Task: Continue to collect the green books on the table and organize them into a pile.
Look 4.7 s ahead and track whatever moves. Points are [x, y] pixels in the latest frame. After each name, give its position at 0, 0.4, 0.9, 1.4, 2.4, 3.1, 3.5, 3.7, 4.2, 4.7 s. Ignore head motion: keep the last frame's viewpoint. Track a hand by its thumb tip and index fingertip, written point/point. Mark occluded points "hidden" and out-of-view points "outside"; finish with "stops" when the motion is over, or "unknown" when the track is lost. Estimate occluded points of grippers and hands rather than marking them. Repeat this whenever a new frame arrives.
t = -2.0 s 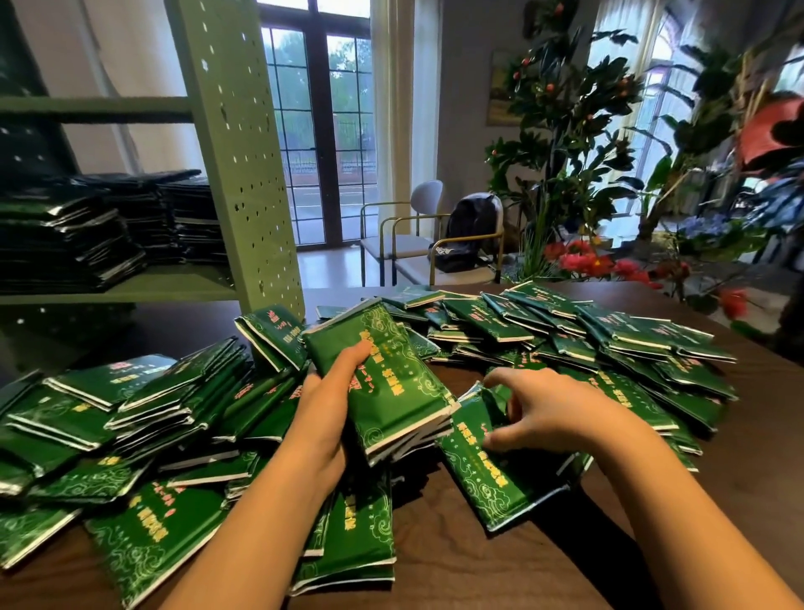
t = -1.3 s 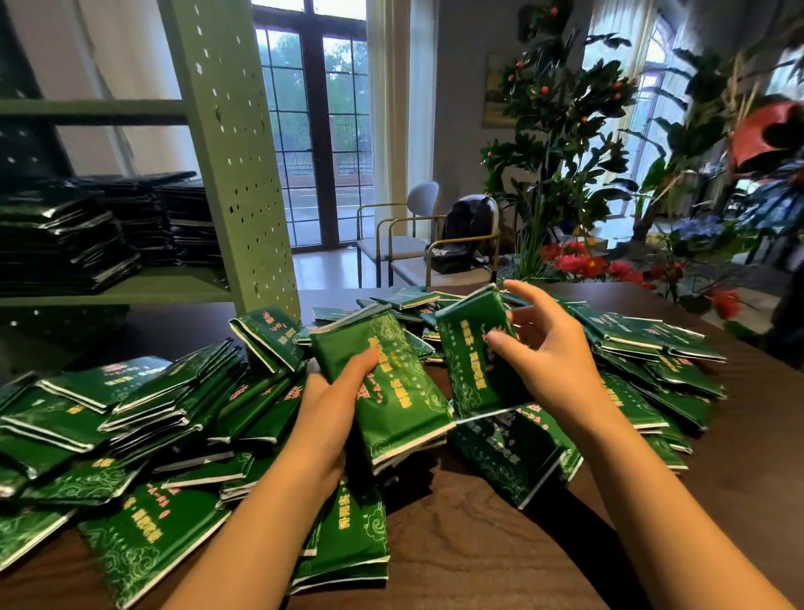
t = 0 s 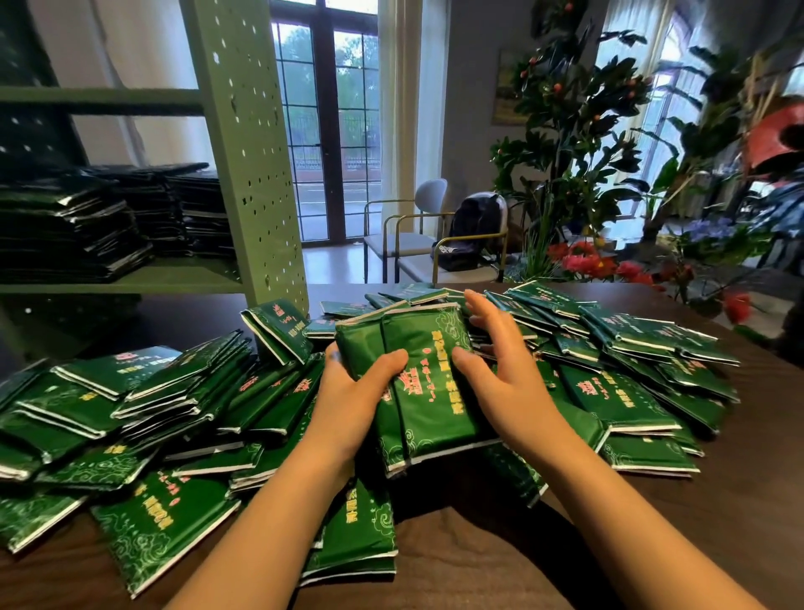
stack of green books: [387, 396] [414, 395] [414, 396] [380, 373] [396, 388] [414, 393] [460, 422] [476, 440] [476, 468] [485, 463]
green book with gold lettering: [433, 381] [425, 388] [419, 395] [384, 371] [400, 393] hidden hidden hidden hidden hidden
green book with gold lettering: [515, 468] [515, 468] [515, 468] [504, 449] [442, 368] [437, 400] [472, 442] [494, 475] [504, 580] [512, 573]
left hand: [416, 355]/[385, 337] [413, 352]/[407, 343] [433, 375]/[402, 343] [376, 341]/[357, 330] [411, 363]/[377, 332] [430, 371]/[389, 337] [474, 421]/[437, 339] [492, 438]/[450, 355] [538, 516]/[425, 367] [525, 524]/[442, 383]
right hand: [447, 348]/[456, 291] [419, 370]/[447, 297] [446, 342]/[432, 304] [483, 433]/[480, 368] [441, 363]/[438, 333] [410, 383]/[438, 294] [442, 441]/[453, 355] [460, 461]/[506, 335] [485, 489]/[481, 369] [527, 402]/[491, 359]

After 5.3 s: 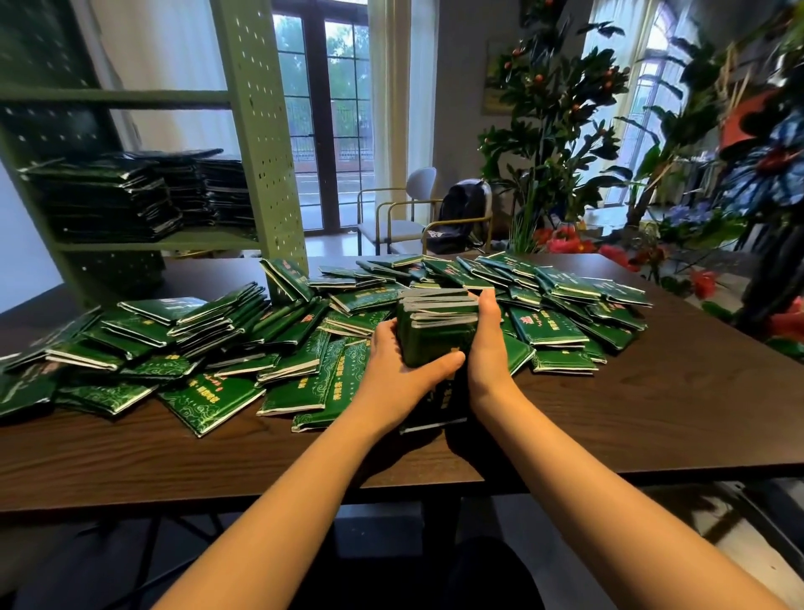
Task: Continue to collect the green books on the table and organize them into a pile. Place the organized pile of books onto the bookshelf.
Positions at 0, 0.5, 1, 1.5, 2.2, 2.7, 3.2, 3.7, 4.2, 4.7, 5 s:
stack of green books: [437, 350] [362, 292] [229, 250] [189, 221] [208, 216] [206, 216] [213, 214] [190, 200] stops
green book with gold lettering: [437, 380] [363, 298] [223, 246] hidden hidden hidden hidden hidden hidden hidden hidden
left hand: [473, 359]/[415, 325] [392, 265]/[363, 262] [222, 215]/[223, 234] [185, 177]/[206, 230] [186, 178]/[210, 229] [167, 172]/[231, 243] [168, 171]/[246, 234] [176, 200]/[192, 230] [229, 276]/[236, 282] [321, 368]/[323, 341] [343, 394]/[326, 335]
right hand: [477, 282]/[445, 291] [376, 181]/[358, 227] [210, 142]/[200, 202] [162, 194]/[170, 161] [203, 197]/[195, 181] [202, 199]/[204, 189] [203, 193]/[203, 183] [177, 173]/[177, 155] [264, 276]/[258, 267] [355, 357]/[346, 327] [342, 366]/[341, 321]

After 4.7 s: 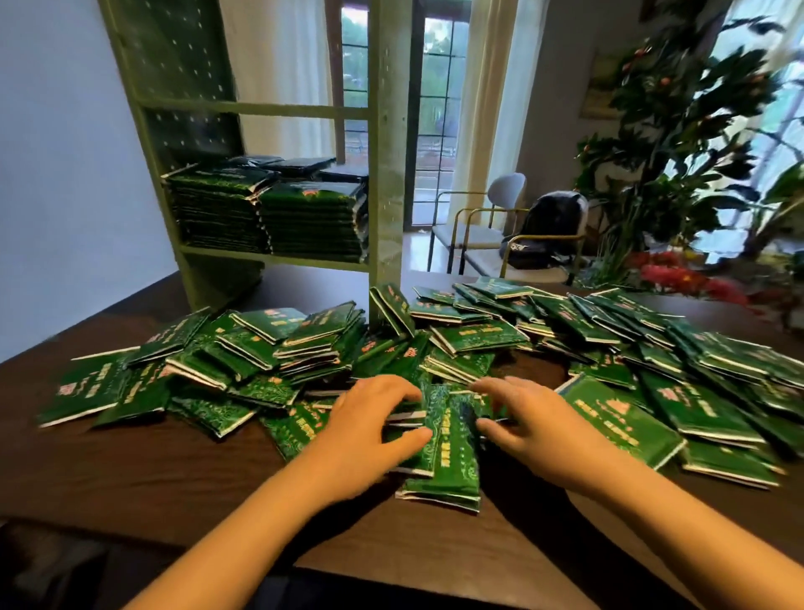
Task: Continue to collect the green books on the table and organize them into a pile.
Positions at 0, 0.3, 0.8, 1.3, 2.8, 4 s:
stack of green books: [442, 447] [446, 440] [449, 426] [519, 376] [498, 379] [496, 387]
green book with gold lettering: [618, 421] [618, 421] [618, 421] [618, 421] [618, 421] [583, 361]
left hand: [439, 434]/[433, 392] [459, 468]/[435, 383] [462, 372]/[444, 355] [473, 332]/[475, 331] [509, 355]/[507, 340] [504, 379]/[497, 358]
right hand: [467, 417]/[458, 377] [455, 427]/[454, 371] [447, 429]/[469, 352] [547, 378]/[561, 316] [515, 370]/[531, 315] [568, 359]/[559, 327]

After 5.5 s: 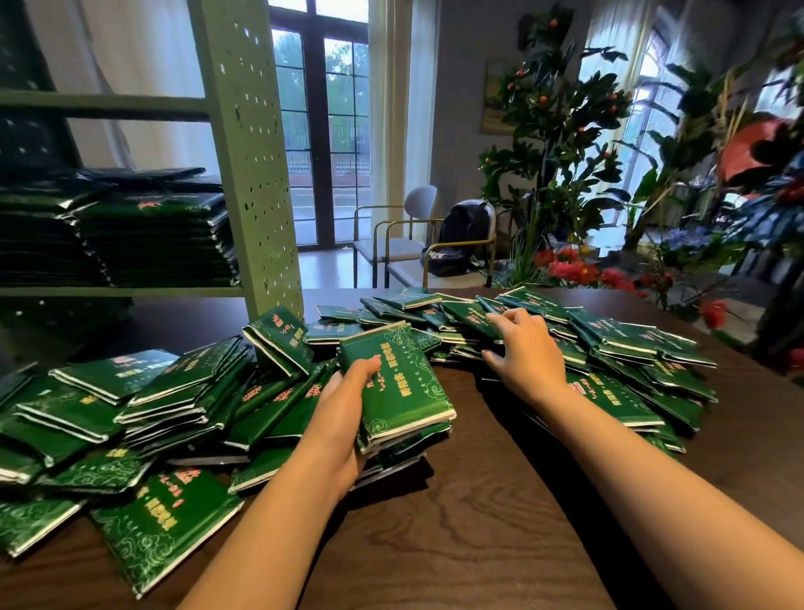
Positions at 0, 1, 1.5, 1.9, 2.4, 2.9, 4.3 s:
stack of green books: [396, 392] [395, 403] [403, 401] stops
green book with gold lettering: [521, 346] [408, 382] [405, 394] stops
green book with gold lettering: hidden [522, 372] [522, 372] [518, 375] [510, 378] [492, 387] [505, 467]
left hand: [384, 358]/[391, 361] [367, 355]/[405, 367] [394, 381]/[392, 374] [396, 382]/[397, 375] stops
right hand: [483, 344]/[490, 311] [406, 411]/[394, 390] [442, 370]/[424, 361] [508, 381]/[517, 349] [510, 386]/[512, 356] [516, 363]/[507, 352] [494, 456]/[477, 412]

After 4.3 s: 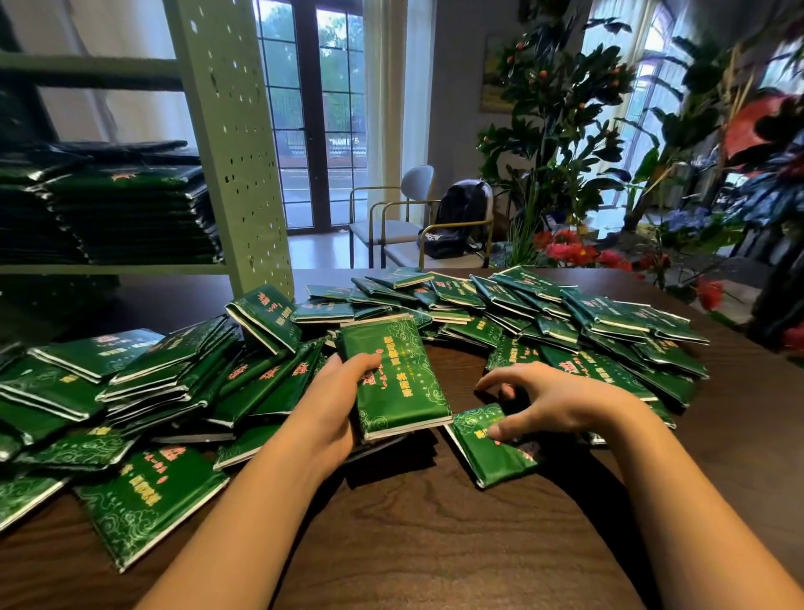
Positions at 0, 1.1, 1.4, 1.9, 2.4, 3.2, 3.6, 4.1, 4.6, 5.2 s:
green book with gold lettering: [492, 443] [407, 379] [402, 374] [395, 367] [388, 366] [386, 368] [387, 370] hidden hidden hidden
green book with gold lettering: [513, 356] [513, 356] [518, 356] [526, 355] [465, 358] [473, 347] [457, 320] [408, 361] [404, 384] [406, 381]
green book with gold lettering: [599, 375] [599, 375] [599, 375] [599, 375] [599, 375] [599, 375] [599, 375] [599, 375] [599, 375] [585, 384]
green book with gold lettering: [630, 425] [630, 425] [630, 425] [630, 425] [630, 425] [630, 425] [630, 425] [630, 425] [630, 425] [609, 435]
left hand: [384, 361]/[389, 354] [406, 322]/[350, 328] [394, 351]/[391, 343] [390, 345]/[390, 345] [378, 344]/[368, 343] [385, 343]/[368, 344] [387, 343]/[351, 347] [351, 331]/[322, 332] [400, 347]/[387, 338] [399, 339]/[382, 329]
right hand: [482, 432]/[467, 390] [416, 361]/[432, 298] [459, 338]/[459, 308] [500, 354]/[499, 348] [505, 309]/[511, 272] [492, 356]/[496, 294] [476, 329]/[482, 305] [409, 384]/[423, 293] [425, 378]/[407, 309] [559, 357]/[566, 338]

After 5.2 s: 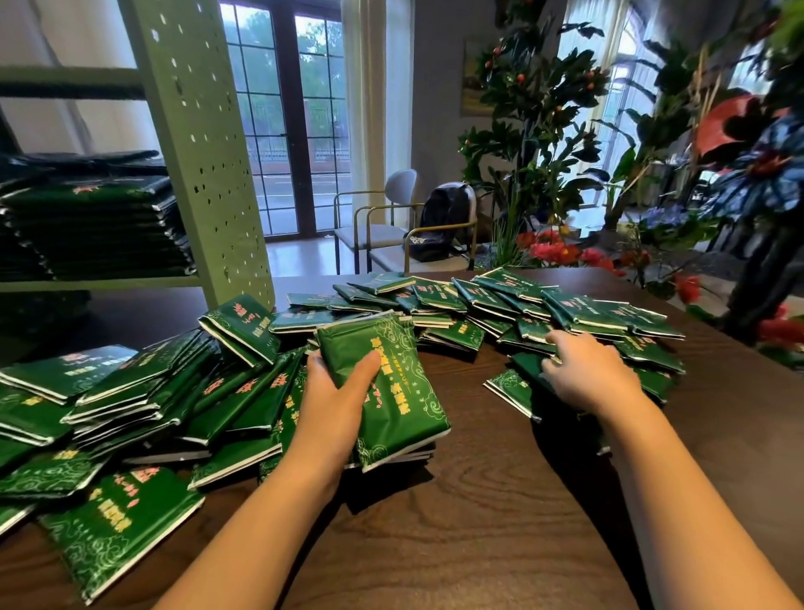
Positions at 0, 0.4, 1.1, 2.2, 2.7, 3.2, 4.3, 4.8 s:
stack of green books: [383, 392] [383, 394] [382, 395] [397, 417] [393, 405] [388, 397] stops
green book with gold lettering: [565, 384] [544, 385] [482, 350] [423, 355] [428, 360] [384, 392] stops
green book with gold lettering: [590, 434] [572, 436] [477, 418] [405, 429] [397, 410] hidden hidden hidden
green book with gold lettering: [515, 392] [515, 392] [515, 392] [515, 392] [515, 392] [515, 392] [475, 406] [478, 405]
left hand: [378, 346]/[361, 336] [379, 350]/[366, 340] [386, 341]/[348, 333] [382, 326]/[374, 341] [372, 336]/[365, 353] [326, 324]/[357, 347] [376, 349]/[366, 348] [372, 346]/[362, 348]
right hand: [540, 357]/[547, 338] [514, 378]/[556, 326] [466, 347]/[483, 293] [412, 347]/[445, 297] [427, 345]/[430, 295] [385, 376]/[385, 317] [467, 393]/[447, 357] [463, 406]/[480, 346]

